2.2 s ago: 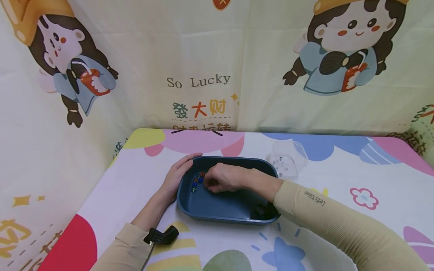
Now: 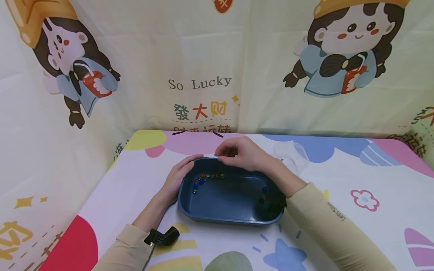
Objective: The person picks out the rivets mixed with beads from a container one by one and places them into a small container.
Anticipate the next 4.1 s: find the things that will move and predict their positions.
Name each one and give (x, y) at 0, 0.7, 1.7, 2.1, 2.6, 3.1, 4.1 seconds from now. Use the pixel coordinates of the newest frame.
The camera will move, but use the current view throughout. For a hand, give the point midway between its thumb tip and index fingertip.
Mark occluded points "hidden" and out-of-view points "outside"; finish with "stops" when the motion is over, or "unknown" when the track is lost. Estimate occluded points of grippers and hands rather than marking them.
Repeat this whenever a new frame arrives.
small metal rivet: (216, 157) (231, 149) (248, 146) (256, 146) (266, 146) (276, 147) (285, 149)
right hand: (217, 159) (232, 152) (250, 149) (258, 149) (268, 148) (278, 148) (286, 150)

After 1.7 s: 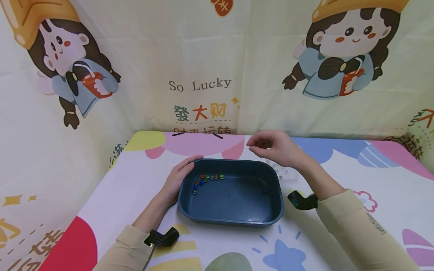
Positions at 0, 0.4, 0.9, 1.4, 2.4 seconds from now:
small metal rivet: (248, 147) (255, 147) (266, 147) (276, 148) (284, 150)
right hand: (250, 150) (257, 150) (267, 149) (277, 149) (285, 151)

